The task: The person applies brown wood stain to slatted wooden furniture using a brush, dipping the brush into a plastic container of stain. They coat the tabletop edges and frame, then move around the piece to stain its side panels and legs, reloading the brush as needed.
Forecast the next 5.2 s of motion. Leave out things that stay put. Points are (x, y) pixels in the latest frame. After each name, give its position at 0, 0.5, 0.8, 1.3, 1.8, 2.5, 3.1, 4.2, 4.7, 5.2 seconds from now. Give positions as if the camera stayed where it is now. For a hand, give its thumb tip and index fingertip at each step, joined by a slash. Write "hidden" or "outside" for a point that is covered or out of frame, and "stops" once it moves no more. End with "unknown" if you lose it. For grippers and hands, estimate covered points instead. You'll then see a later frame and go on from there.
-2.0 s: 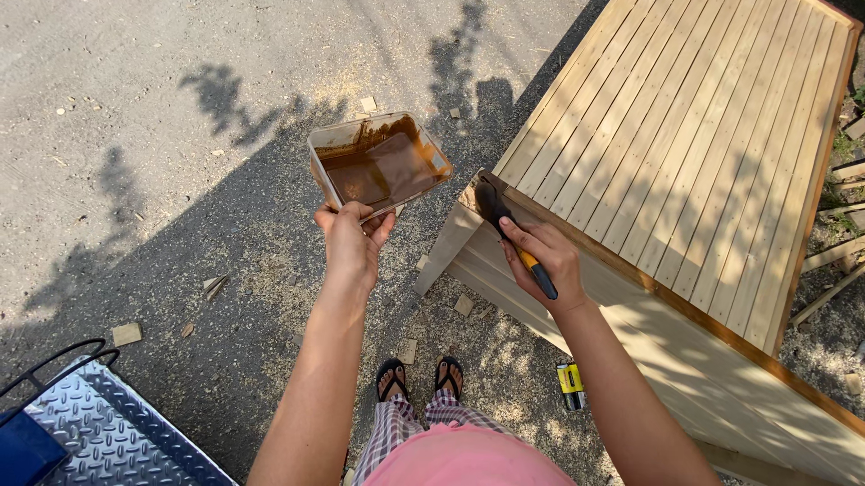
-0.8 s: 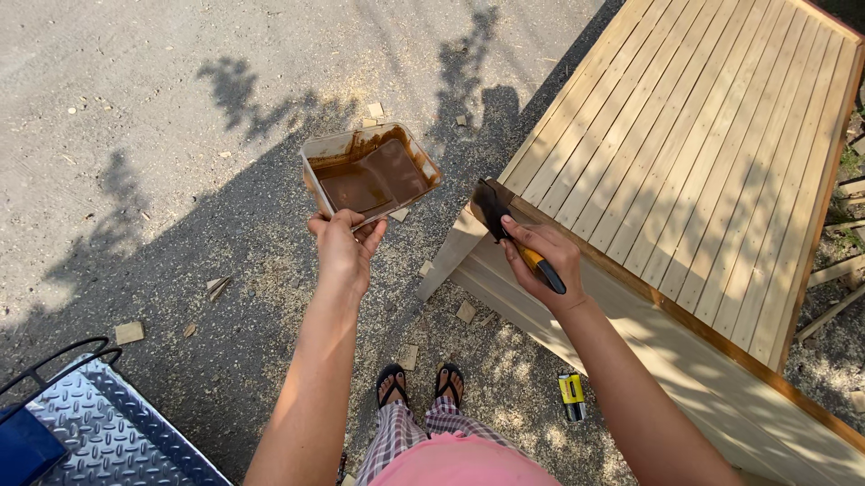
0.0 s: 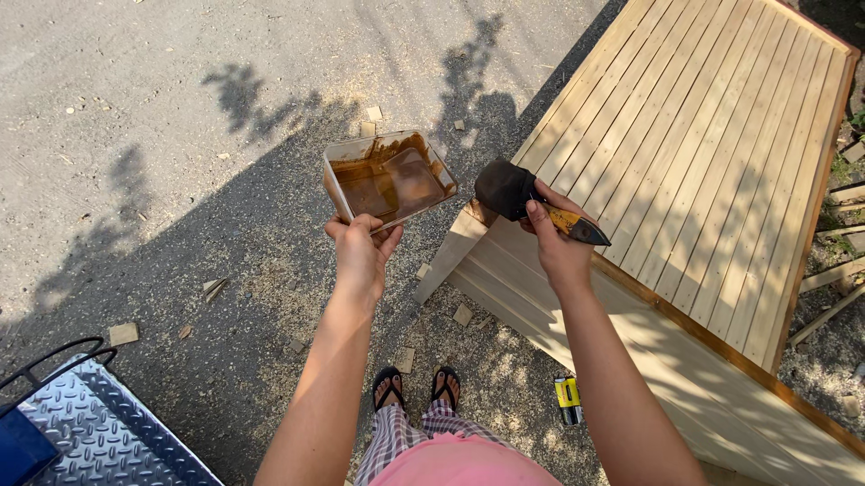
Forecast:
clear plastic stain container: (389, 178) (371, 178) (377, 176) (377, 174) (375, 176) (388, 179) (401, 182) (386, 181) stops
paintbrush with black and yellow handle: (535, 207) (520, 213) (524, 225) (499, 211) (509, 198) (504, 227) (477, 185) (519, 209) (503, 217) (524, 194)
left hand: (374, 219)/(352, 208) (359, 219)/(335, 212) (363, 216)/(341, 210) (365, 214)/(340, 206) (362, 217)/(341, 207) (374, 219)/(350, 209) (388, 222)/(368, 215) (371, 219)/(351, 208) stops
right hand: (529, 203)/(532, 183) (511, 211)/(515, 193) (512, 220)/(516, 201) (490, 216)/(495, 192) (502, 199)/(507, 181) (497, 228)/(499, 206) (466, 192)/(464, 164) (502, 212)/(504, 196) (499, 220)/(495, 196) (510, 199)/(511, 175)

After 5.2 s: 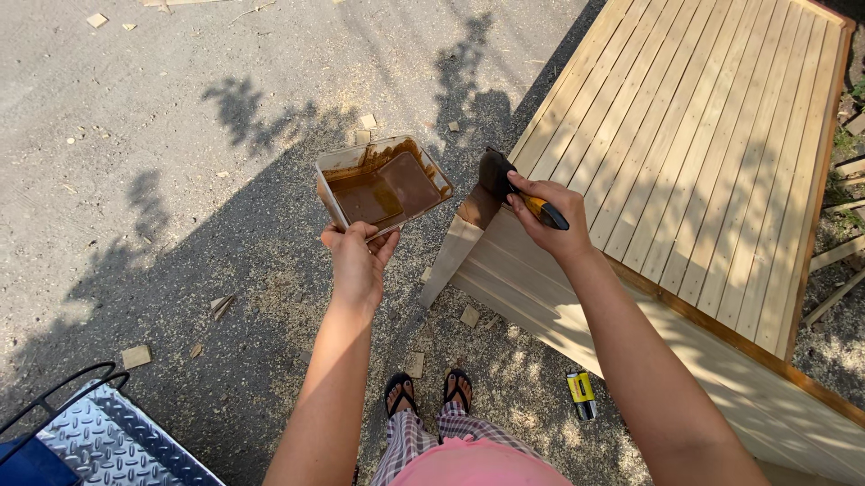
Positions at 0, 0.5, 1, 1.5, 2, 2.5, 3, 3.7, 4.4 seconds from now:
clear plastic stain container: (383, 186) (386, 183) (382, 184) (396, 179) (426, 172) (517, 193) (510, 180) (500, 177) (690, 282)
paintbrush with black and yellow handle: (520, 192) (541, 167) (523, 234) (530, 234) (550, 203) (686, 301) (618, 302) (600, 301) outside
left hand: (368, 223)/(352, 216) (372, 223)/(350, 215) (368, 225)/(348, 217) (382, 222)/(359, 211) (403, 212)/(385, 203) (484, 224)/(467, 210) (475, 204)/(482, 210) (463, 206)/(467, 208) (646, 296)/(649, 291)
right hand: (507, 197)/(506, 173) (525, 176)/(524, 158) (513, 236)/(508, 217) (523, 237)/(527, 216) (549, 189)/(549, 182) (686, 291)/(689, 281) (616, 288)/(633, 282) (594, 298)/(615, 283) outside

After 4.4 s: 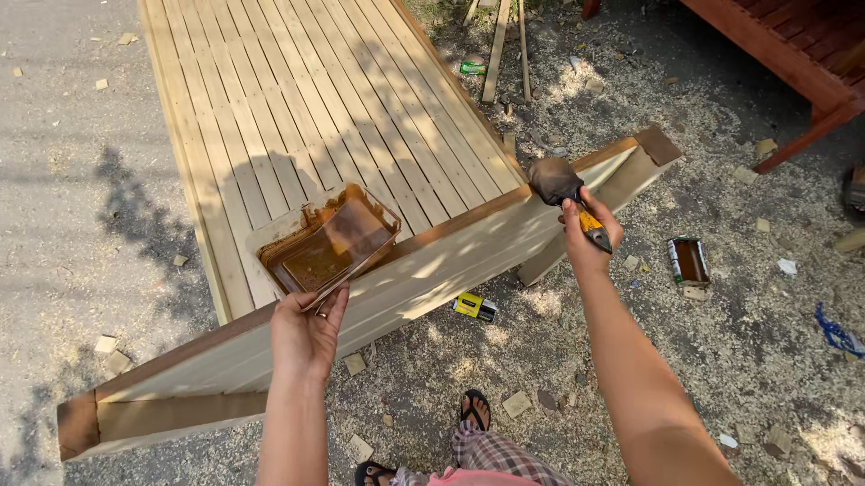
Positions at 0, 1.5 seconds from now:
clear plastic stain container: (327, 246) (532, 130)
paintbrush with black and yellow handle: (572, 204) (628, 87)
left hand: (311, 293)/(316, 283) (497, 167)/(491, 154)
right hand: (566, 199)/(580, 183) (615, 77)/(617, 76)

